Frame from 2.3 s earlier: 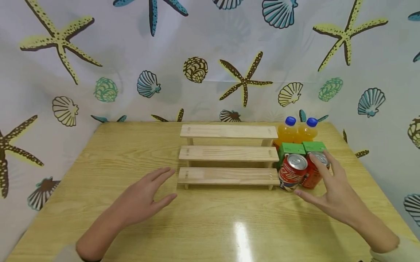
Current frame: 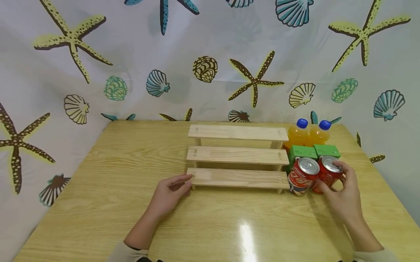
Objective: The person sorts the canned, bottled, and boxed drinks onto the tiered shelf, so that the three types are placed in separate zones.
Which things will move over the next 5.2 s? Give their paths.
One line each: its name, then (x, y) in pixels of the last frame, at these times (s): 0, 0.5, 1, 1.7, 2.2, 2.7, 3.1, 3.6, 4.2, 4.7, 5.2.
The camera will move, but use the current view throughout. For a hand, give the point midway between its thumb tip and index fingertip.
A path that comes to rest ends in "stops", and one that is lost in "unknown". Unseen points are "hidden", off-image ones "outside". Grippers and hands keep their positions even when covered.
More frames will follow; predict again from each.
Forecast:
red cola can: (327, 174) (326, 174) (327, 174) (329, 174) (334, 174) (339, 175) (343, 172) (345, 170) (348, 166) (337, 161) (321, 157)
right hand: (304, 166) (304, 165) (303, 165) (306, 165) (312, 166) (319, 164) (323, 163) (327, 159) (330, 152) (320, 148) (304, 145)

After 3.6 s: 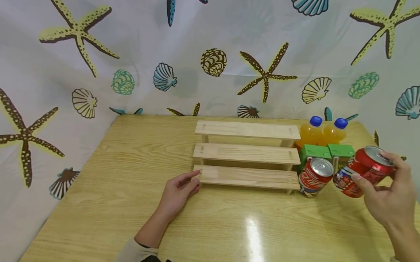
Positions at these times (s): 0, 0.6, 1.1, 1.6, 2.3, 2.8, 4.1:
red cola can: (363, 172) (367, 168) (355, 162) (337, 158) (310, 152) (298, 149) (273, 138)
right hand: (342, 159) (346, 153) (335, 148) (318, 145) (292, 141) (281, 139) (256, 130)

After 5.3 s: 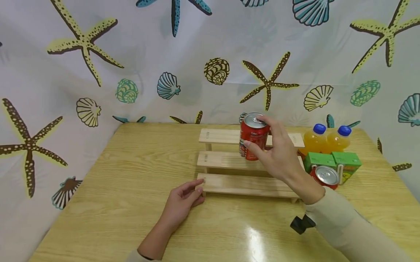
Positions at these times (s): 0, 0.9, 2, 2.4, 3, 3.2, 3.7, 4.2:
red cola can: (253, 137) (236, 125) (225, 120) stops
right hand: (237, 130) (219, 118) (209, 114) (215, 115) (222, 118) (223, 120) (228, 124) (233, 130)

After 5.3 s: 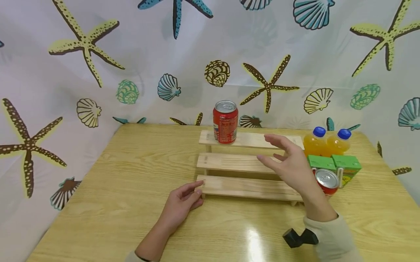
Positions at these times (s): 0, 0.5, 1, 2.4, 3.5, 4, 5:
right hand: (245, 144) (262, 150) (270, 155) (294, 166) (301, 176) (302, 178) (301, 182)

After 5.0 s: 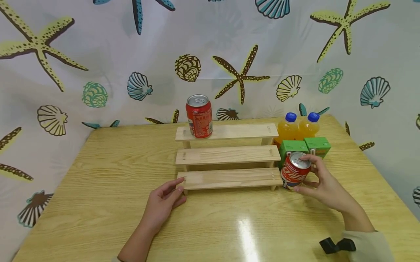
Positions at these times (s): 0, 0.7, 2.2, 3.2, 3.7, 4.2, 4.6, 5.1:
red cola can: (295, 171) (296, 171) (296, 171) (300, 171) (301, 166) (298, 163) (291, 162) (287, 155)
right hand: (278, 168) (277, 165) (277, 164) (282, 163) (284, 157) (281, 155) (275, 155) (272, 148)

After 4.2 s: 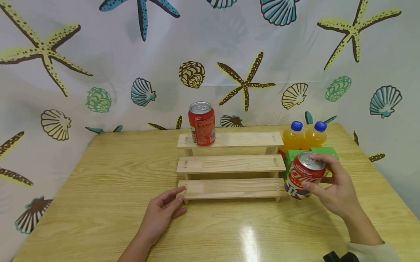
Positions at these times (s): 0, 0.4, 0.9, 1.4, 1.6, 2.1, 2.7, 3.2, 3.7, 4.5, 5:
red cola can: (304, 175) (298, 175) (294, 166) (288, 159) (286, 155) (281, 147) (277, 136) (274, 129) (271, 126) stops
right hand: (287, 165) (280, 165) (278, 157) (272, 149) (269, 146) (265, 138) (262, 129) (257, 122) (254, 119) (249, 118) (250, 117)

